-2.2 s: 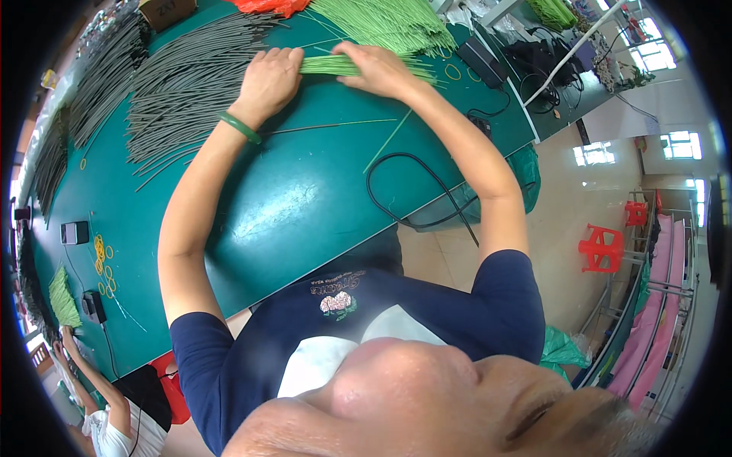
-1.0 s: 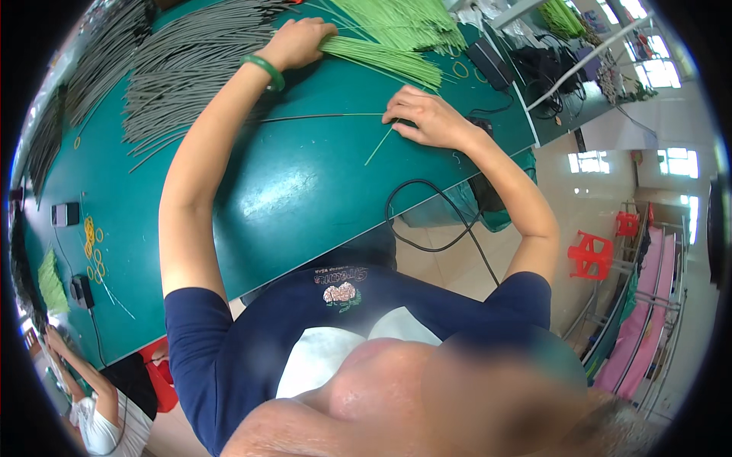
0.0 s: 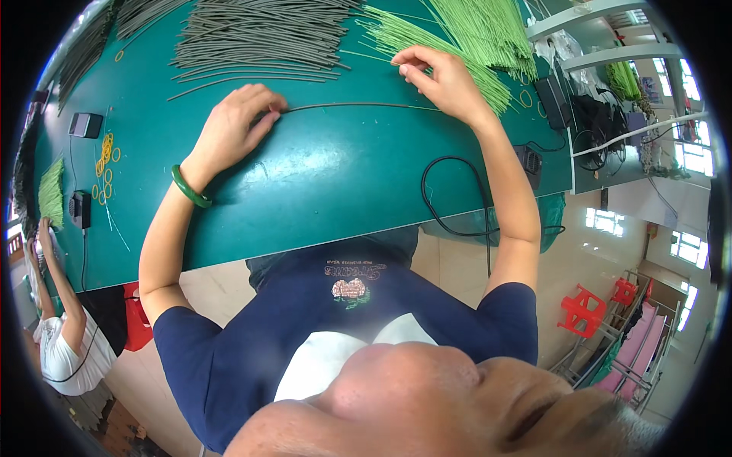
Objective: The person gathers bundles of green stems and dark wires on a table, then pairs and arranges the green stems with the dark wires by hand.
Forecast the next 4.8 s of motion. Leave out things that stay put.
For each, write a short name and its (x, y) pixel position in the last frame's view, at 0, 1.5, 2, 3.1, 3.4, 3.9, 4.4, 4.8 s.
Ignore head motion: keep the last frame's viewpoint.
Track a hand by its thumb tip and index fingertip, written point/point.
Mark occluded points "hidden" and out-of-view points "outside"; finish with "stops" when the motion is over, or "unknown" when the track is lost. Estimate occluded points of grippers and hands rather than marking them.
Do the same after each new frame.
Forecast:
bundle of dark wires: hidden hidden hidden (252, 39) (235, 43) outside (210, 49) (209, 52)
single green stem: (389, 62) (388, 53) (394, 82) (405, 80) stops
left hand: (273, 114)/(279, 106) (287, 33)/(297, 35) (288, 54)/(297, 53) (242, 16)/(258, 21) (226, 21)/(243, 29) outside/(269, 1) (255, 20)/(270, 22) (261, 33)/(262, 30)
right hand: (404, 62)/(395, 57) (392, 61)/(381, 50) (397, 94)/(385, 78) (406, 88)/(397, 75) stops

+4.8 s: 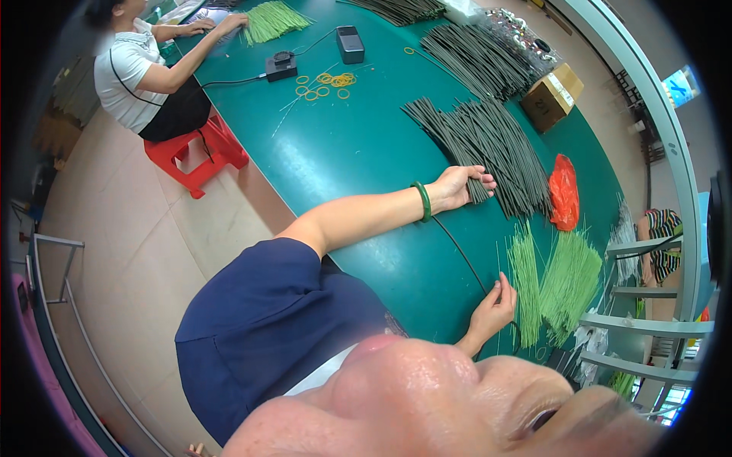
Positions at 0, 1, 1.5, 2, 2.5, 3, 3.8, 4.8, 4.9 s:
bundle of dark wires: (452, 139) (455, 167) (459, 165) (472, 173) (443, 180) (464, 179) stops
single green stem: (501, 275) (493, 239) (487, 218) (494, 217) (488, 225) (511, 255) (507, 261) stops
left hand: (480, 171)/(482, 169) (480, 189)/(484, 195) (482, 196)/(492, 209) (470, 194)/(470, 217) (460, 188)/(463, 185) (483, 194)/(485, 186) (478, 193)/(481, 185) stops
right hand: (500, 284)/(502, 274) (462, 212)/(486, 203) (471, 216)/(483, 206) (480, 222)/(493, 213) (481, 228)/(487, 215) (509, 262)/(512, 254) (505, 270)/(508, 261) stops

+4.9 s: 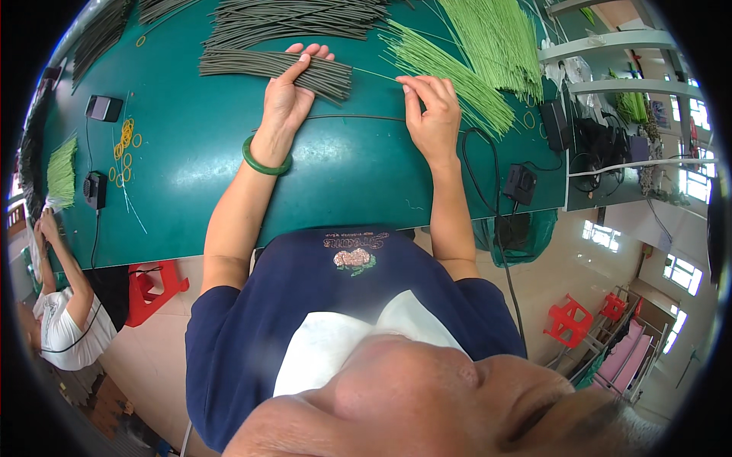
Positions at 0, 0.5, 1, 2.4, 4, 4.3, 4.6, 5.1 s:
bundle of dark wires: (279, 66) (293, 69) (300, 68) (304, 71) (296, 69) (296, 71) (307, 72) (315, 73)
single green stem: (400, 80) (385, 86) (407, 78) (397, 114) stops
single green stem: hidden hidden hidden hidden (416, 92) (416, 93) (400, 93) (387, 89)
left hand: (305, 56)/(300, 44) (325, 63)/(324, 50) (322, 60)/(325, 51) (337, 66)/(336, 50) (331, 61)/(325, 45) (330, 62)/(324, 46) (341, 67)/(336, 49) (351, 73)/(346, 54)
right hand: (408, 87)/(402, 80) (390, 90)/(388, 80) (403, 82)/(403, 75) (409, 106)/(411, 101) (421, 93)/(417, 88) (420, 94)/(416, 90) (399, 96)/(398, 86) (390, 95)/(387, 81)

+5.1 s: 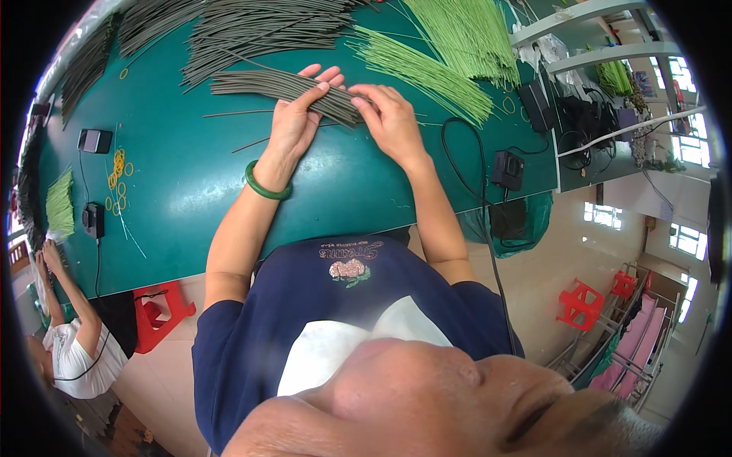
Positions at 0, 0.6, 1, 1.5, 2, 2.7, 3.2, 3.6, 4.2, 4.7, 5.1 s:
bundle of dark wires: (288, 88) (286, 85) (278, 84) (267, 86) (261, 86) (269, 86) stops
single green stem: (357, 94) (386, 87) (373, 104) (373, 104) (373, 104) (373, 104) hidden hidden hidden hidden hidden
single green stem: hidden hidden hidden (403, 85) (394, 83) (382, 91) (382, 99) (378, 106) hidden hidden hidden
single green stem: hidden hidden hidden hidden hidden hidden hidden (400, 89) (382, 86) stops
left hand: (322, 83)/(316, 66) (310, 77)/(316, 74) (299, 69)/(301, 55) (295, 73)/(291, 59) (289, 70)/(283, 58) (302, 75)/(298, 60) (305, 74)/(306, 63) stops
right hand: (362, 99)/(358, 86) (395, 92)/(391, 87) (400, 82)/(397, 78) (405, 84)/(400, 80) (399, 87)/(391, 80) (387, 97)/(389, 74) (392, 96)/(388, 90) (400, 85)/(400, 83) (381, 87)/(378, 83) stops

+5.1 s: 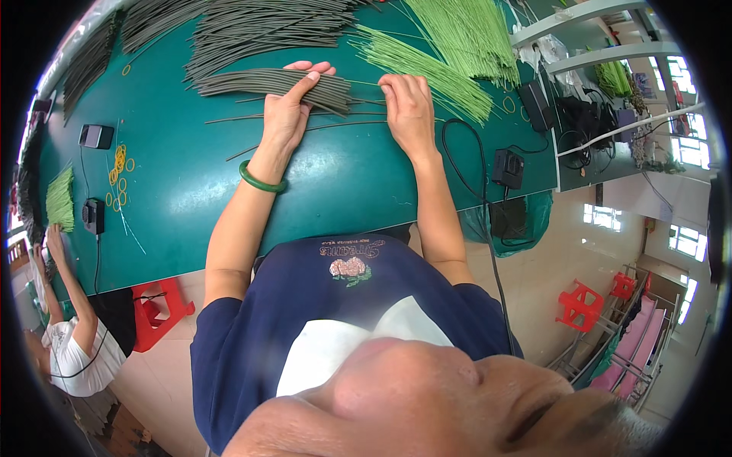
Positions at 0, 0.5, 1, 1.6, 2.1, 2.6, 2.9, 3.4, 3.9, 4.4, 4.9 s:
bundle of dark wires: (278, 83) (287, 85) (292, 86) (291, 83) (279, 85) (263, 85) (253, 83) (258, 81) (263, 80) (272, 83) (277, 82)
single green stem: (384, 85) (364, 88) (355, 85) (382, 81) (379, 100) (379, 100) (379, 100) (379, 100) hidden hidden hidden
single green stem: hidden hidden hidden hidden hidden (392, 79) (390, 78) (389, 80) (372, 83) (360, 88) (380, 98)
left hand: (313, 74)/(310, 63) (321, 77)/(318, 66) (326, 79)/(326, 67) (320, 85)/(326, 67) (315, 70)/(318, 51) (289, 65)/(292, 53) (277, 60)/(278, 49) unknown
right hand: (385, 85)/(382, 83) (365, 89)/(363, 79) (361, 86)/(359, 78) (386, 89)/(387, 84) (405, 82)/(406, 79) (396, 81)/(390, 76) (397, 82)/(389, 77) (396, 83)/(388, 78) (378, 85)/(373, 79) (366, 91)/(361, 78) (395, 94)/(389, 89)

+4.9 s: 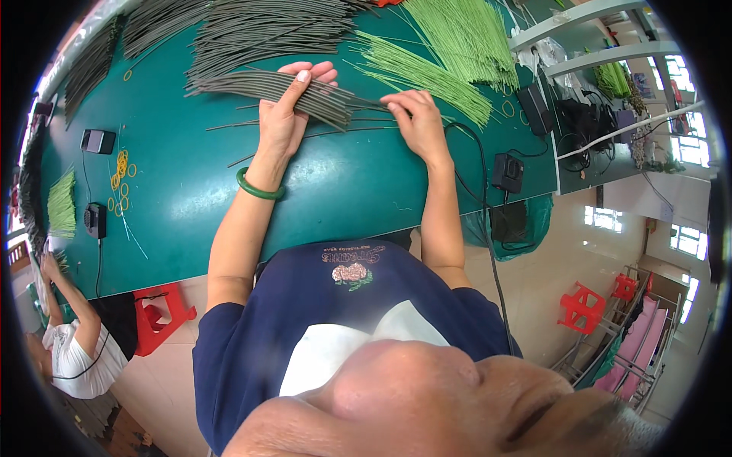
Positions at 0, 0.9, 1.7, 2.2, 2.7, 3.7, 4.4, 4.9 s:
bundle of dark wires: (278, 88) (272, 88) (264, 87) (263, 86) (269, 85) (266, 86) (260, 86) (257, 87)
left hand: (302, 72)/(310, 63) (302, 73)/(304, 63) (295, 71)/(296, 61) (298, 71)/(299, 60) (300, 73)/(303, 61) (294, 70)/(297, 61) (287, 67)/(288, 57) (288, 67)/(290, 59)
right hand: (395, 100)/(389, 95) (403, 91)/(396, 84) (404, 93)/(396, 86) (392, 95)/(390, 79) (402, 91)/(399, 86) (404, 89)/(396, 81) (405, 92)/(397, 85) (398, 94)/(389, 86)

